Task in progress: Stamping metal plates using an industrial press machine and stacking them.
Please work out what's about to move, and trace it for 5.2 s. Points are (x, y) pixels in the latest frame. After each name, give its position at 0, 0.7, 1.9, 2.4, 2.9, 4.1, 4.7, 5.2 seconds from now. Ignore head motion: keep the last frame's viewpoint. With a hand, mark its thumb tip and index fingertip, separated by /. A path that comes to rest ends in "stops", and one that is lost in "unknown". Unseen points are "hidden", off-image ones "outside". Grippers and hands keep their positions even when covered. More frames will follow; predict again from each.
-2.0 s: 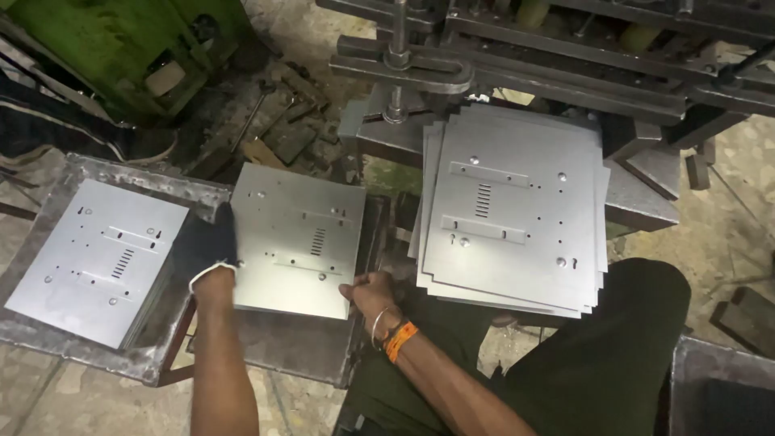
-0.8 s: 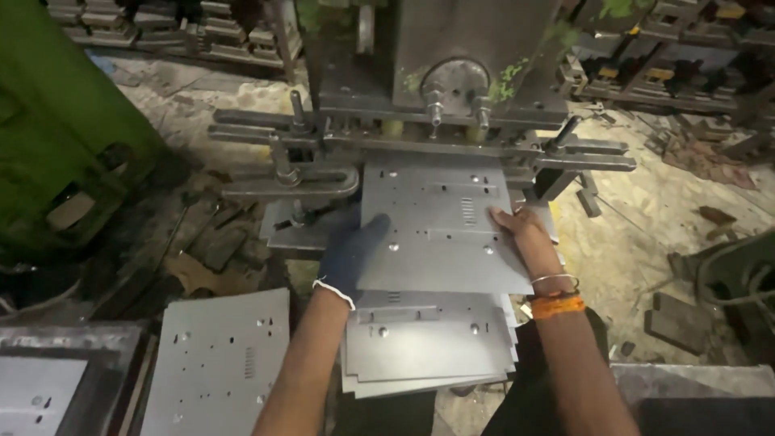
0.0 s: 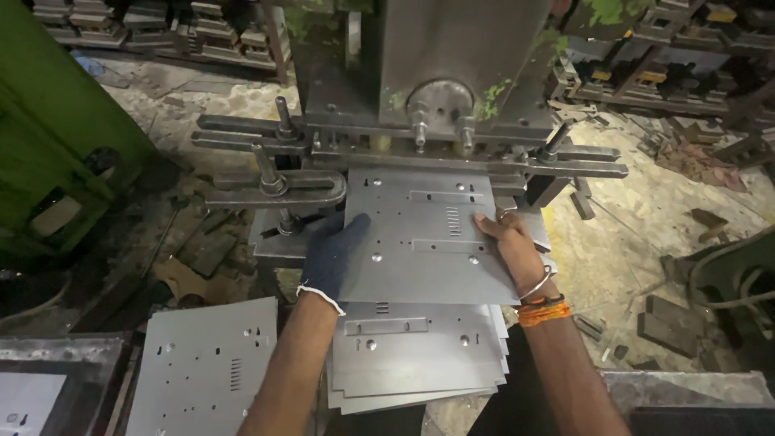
perforated silver metal plate: (426, 234) (427, 320) (426, 228) (423, 229) (433, 321) stops
perforated silver metal plate: (206, 378) (206, 378) (206, 378) (206, 378) (206, 378) (429, 260) (426, 225) (428, 232)
left hand: (362, 221)/(368, 216) (370, 276)/(400, 248) (321, 212)/(326, 203) (282, 255)/(290, 254) (190, 326)/(179, 324) (379, 280)/(376, 239) (363, 219)/(367, 213) (363, 222)/(364, 216)
right hand: (479, 217)/(476, 227) (420, 265)/(414, 212) (479, 222)/(476, 219) (482, 220)/(482, 227) (318, 349)/(316, 324) (498, 277)/(494, 268) (488, 235)/(484, 225) (487, 237)/(478, 230)

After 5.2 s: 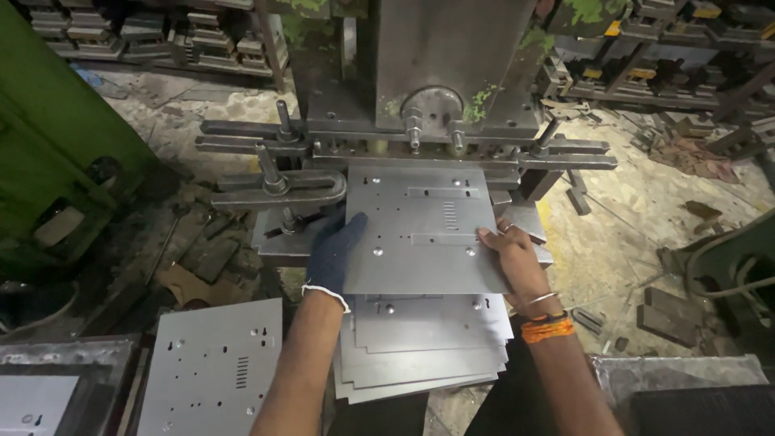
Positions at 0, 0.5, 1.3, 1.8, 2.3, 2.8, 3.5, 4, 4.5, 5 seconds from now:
perforated silver metal plate: (424, 226) (394, 285) (436, 221) (426, 227) (420, 232) (429, 256) stops
perforated silver metal plate: (214, 375) (214, 375) (214, 375) (214, 375) (214, 375) (214, 375) (203, 358) (372, 290) (433, 219) (431, 222)
left hand: (361, 220)/(362, 214) (355, 256)/(390, 247) (380, 205)/(388, 201) (330, 210)/(341, 205) (298, 241)/(305, 235) (184, 339)/(163, 341) (197, 371)/(180, 367) (296, 324)/(305, 280) (377, 217)/(383, 212) (372, 217)/(375, 214)
right hand: (482, 231)/(473, 225) (445, 257)/(439, 209) (490, 217)/(489, 212) (480, 220)/(481, 215) (477, 227)/(481, 227) (258, 380)/(268, 333) (232, 372)/(270, 338) (447, 286)/(448, 280) (495, 222)/(487, 219) (489, 219)/(483, 218)

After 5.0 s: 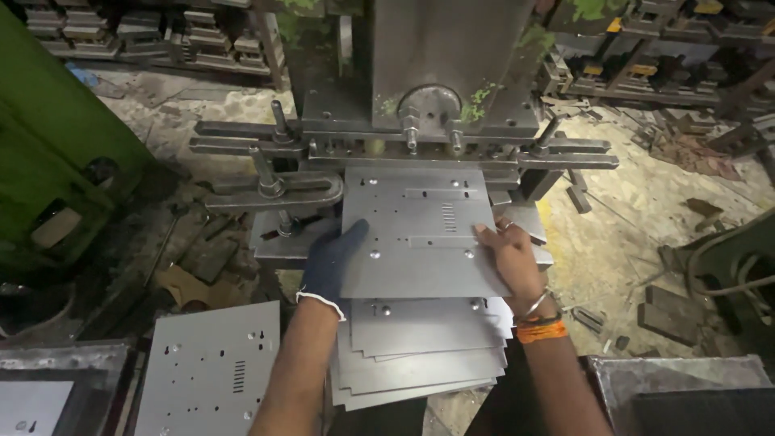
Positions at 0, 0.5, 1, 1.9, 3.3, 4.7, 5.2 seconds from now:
perforated silver metal plate: (421, 230) (399, 279) (422, 264) (422, 228) (422, 316) stops
perforated silver metal plate: (211, 379) (211, 379) (211, 379) (211, 379) (220, 384) (428, 230) (430, 233)
left hand: (361, 226)/(365, 222) (316, 243)/(354, 228) (375, 284)/(381, 251) (353, 220)/(357, 209) (174, 391)/(163, 424) (365, 228)/(367, 214) (366, 226)/(368, 206)
right hand: (479, 227)/(474, 225) (455, 254)/(450, 204) (453, 252)/(481, 205) (475, 215)/(473, 223) (248, 416)/(253, 392) (482, 231)/(477, 231) (467, 227)/(476, 216)

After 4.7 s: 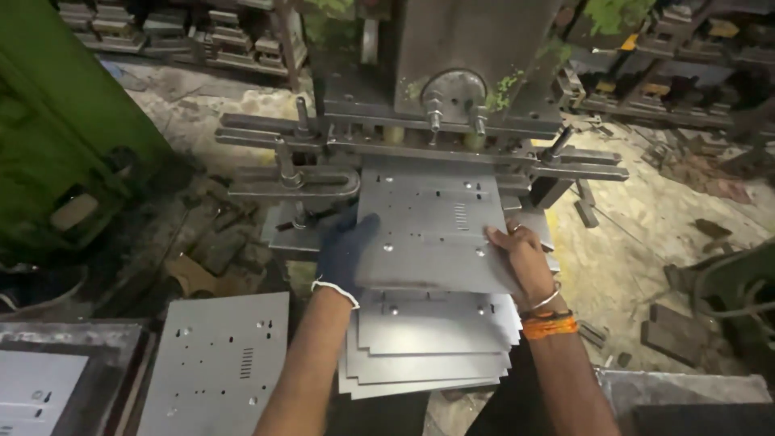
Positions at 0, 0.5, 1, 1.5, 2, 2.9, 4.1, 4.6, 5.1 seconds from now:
perforated silver metal plate: (436, 223) (436, 227) (424, 316) (447, 223) (437, 222) (437, 311) stops
perforated silver metal plate: (218, 366) (218, 366) (218, 366) (218, 366) (218, 366) (218, 366) (220, 348) (426, 274) (440, 226)
left hand: (374, 222)/(376, 209) (375, 220)/(378, 201) (388, 265)/(414, 252) (396, 210)/(408, 204) (375, 202)/(379, 200) (312, 246)/(314, 235) (174, 352)/(172, 362) (364, 272)/(373, 252) (385, 211)/(387, 205)
right hand: (489, 231)/(484, 231) (474, 226)/(484, 217) (420, 270)/(414, 217) (498, 220)/(494, 212) (492, 214)/(491, 205) (489, 237)/(508, 213) (244, 359)/(255, 332) (489, 270)/(484, 255) (496, 220)/(496, 227)

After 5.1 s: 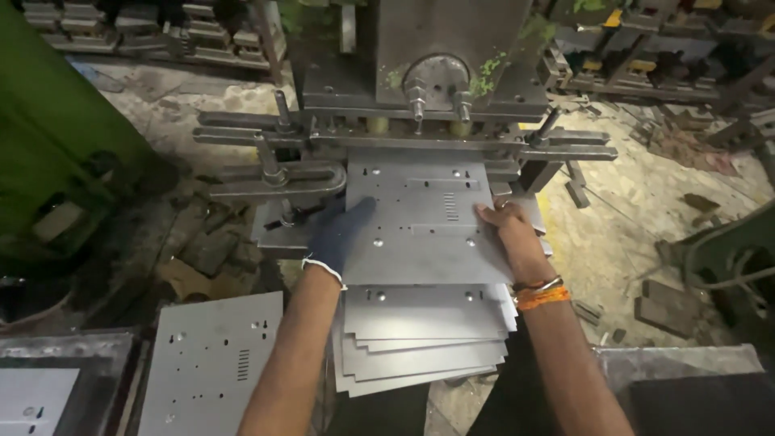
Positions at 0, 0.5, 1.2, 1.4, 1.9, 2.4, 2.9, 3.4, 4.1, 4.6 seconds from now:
perforated silver metal plate: (424, 217) (421, 215) (427, 258) (428, 297) (432, 218) (424, 213) (423, 214) (421, 253) stops
left hand: (368, 204)/(370, 197) (365, 202)/(367, 197) (328, 221)/(375, 205) (364, 242)/(399, 239) (379, 216)/(388, 209) (365, 197)/(371, 192) (360, 204)/(364, 197) (294, 240)/(292, 227) (195, 331)/(166, 337) (188, 336)/(175, 359)
right hand: (481, 208)/(481, 215) (477, 205)/(486, 219) (455, 225)/(464, 212) (415, 259)/(405, 204) (484, 209)/(489, 198) (478, 203)/(485, 194) (478, 201)/(483, 194) (463, 235)/(475, 205) (245, 375)/(251, 343) (254, 362)/(264, 346)

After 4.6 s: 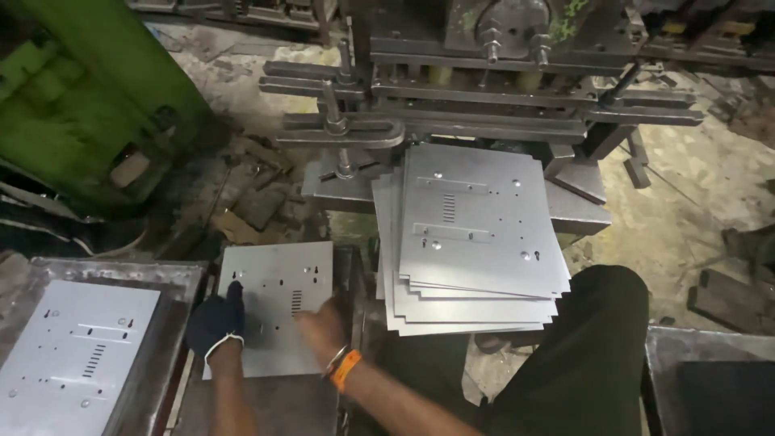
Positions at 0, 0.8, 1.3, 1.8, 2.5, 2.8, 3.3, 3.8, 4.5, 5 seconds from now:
perforated silver metal plate: (272, 308) (272, 308) (272, 308) (287, 311) (266, 302) (300, 269) (506, 168) (496, 156) (499, 161) (522, 216)
left hand: (236, 285)/(222, 305) (240, 293)/(228, 296) (248, 288)/(236, 295) (254, 290)/(242, 299) (241, 297)/(238, 290) (233, 275)/(245, 259) (444, 183)/(443, 176) (423, 160)/(428, 159) (421, 161)/(434, 158) (464, 225)/(471, 207)
right hand: (297, 315)/(305, 302) (321, 311)/(323, 299) (296, 320)/(315, 291) (307, 325)/(321, 310) (290, 313)/(291, 300) (357, 284)/(352, 264) (561, 186)/(550, 173) (543, 168)/(549, 161) (524, 174)/(552, 168) (478, 213)/(490, 150)

